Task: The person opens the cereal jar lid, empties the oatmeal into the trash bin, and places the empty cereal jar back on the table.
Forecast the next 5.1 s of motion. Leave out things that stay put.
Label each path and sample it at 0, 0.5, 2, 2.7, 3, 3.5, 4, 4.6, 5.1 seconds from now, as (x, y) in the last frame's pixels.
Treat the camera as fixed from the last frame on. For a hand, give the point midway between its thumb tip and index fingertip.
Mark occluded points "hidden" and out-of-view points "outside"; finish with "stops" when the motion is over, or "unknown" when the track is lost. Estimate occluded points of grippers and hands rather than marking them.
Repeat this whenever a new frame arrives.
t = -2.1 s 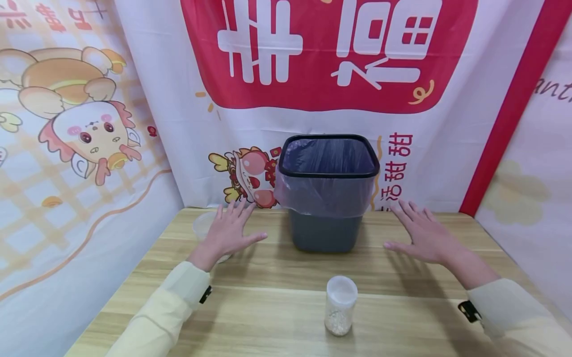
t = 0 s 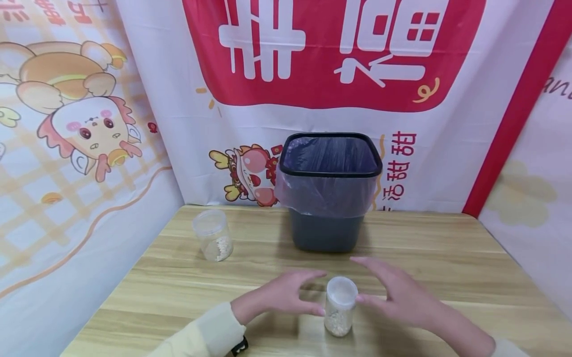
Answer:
tall clear plastic oatmeal jar: (340, 311) (340, 312) (330, 292) (325, 295) (323, 294) (320, 282) (323, 285) (323, 287) (320, 282)
round translucent jar lid: (342, 291) (343, 290) (343, 269) (340, 270) (338, 269) (332, 258) (337, 262) (337, 262) (334, 259)
left hand: (321, 290) (342, 310) (332, 292) (329, 294) (327, 293) (323, 280) (327, 284) (325, 285) (324, 280)
right hand: (347, 278) (337, 287) (329, 267) (328, 269) (327, 268) (330, 261) (329, 263) (330, 267) (329, 260)

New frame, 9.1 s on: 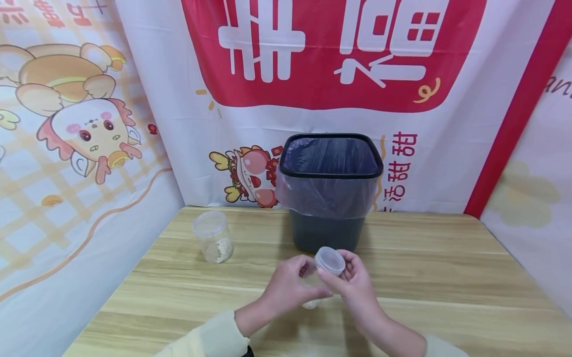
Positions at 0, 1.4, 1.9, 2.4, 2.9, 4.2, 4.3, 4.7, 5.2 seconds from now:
round translucent jar lid: (330, 261) (332, 263) (333, 265) (332, 264) (336, 256) (376, 234) (379, 233) (389, 230) (393, 235)
right hand: (323, 261) (326, 261) (325, 264) (324, 262) (330, 255) (367, 232) (370, 231) (379, 228) (385, 234)

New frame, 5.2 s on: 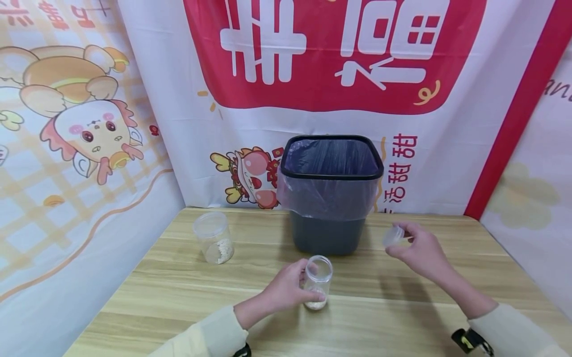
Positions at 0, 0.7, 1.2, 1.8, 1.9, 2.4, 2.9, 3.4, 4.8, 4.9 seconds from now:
round translucent jar lid: (393, 236) (392, 252) (388, 259) (384, 265) (384, 266) (382, 267) (382, 267) (383, 267) hidden hidden
right hand: (385, 235) (384, 256) (384, 263) (385, 272) (384, 272) (380, 273) (379, 274) (378, 271) (347, 275) (346, 275)

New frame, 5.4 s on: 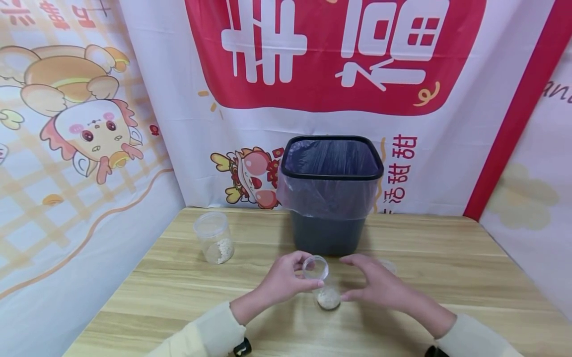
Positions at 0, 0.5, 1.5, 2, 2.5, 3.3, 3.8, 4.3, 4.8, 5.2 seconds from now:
tall clear plastic oatmeal jar: (322, 284) (325, 282) (328, 282) (331, 281) (338, 278) (350, 269) (360, 263) (376, 250) (393, 226) (407, 192)
left hand: (314, 272) (313, 272) (313, 275) (315, 272) (305, 246) (297, 194) (300, 180) (302, 177) stops
right hand: (336, 277) (327, 280) (322, 286) (325, 286) (331, 282) (342, 274) (352, 267) (368, 253) (384, 229) (398, 197)

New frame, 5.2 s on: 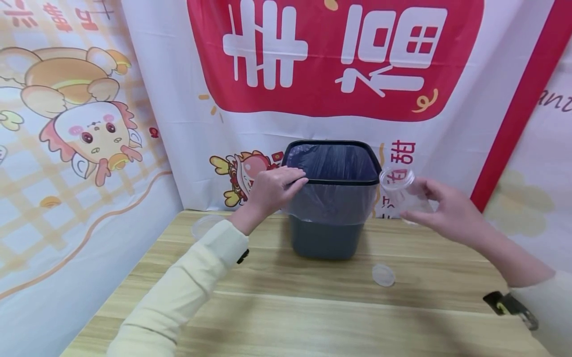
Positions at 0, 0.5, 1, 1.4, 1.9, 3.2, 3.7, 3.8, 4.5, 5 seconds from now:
tall clear plastic oatmeal jar: (407, 196) (397, 157) (376, 136) (361, 133) (356, 139) (353, 150) (350, 151) (350, 150) (346, 148) (344, 148)
right hand: (397, 201) (389, 165) (371, 144) (359, 141) (355, 143) (356, 149) (353, 147) (351, 147) (339, 148) (337, 150)

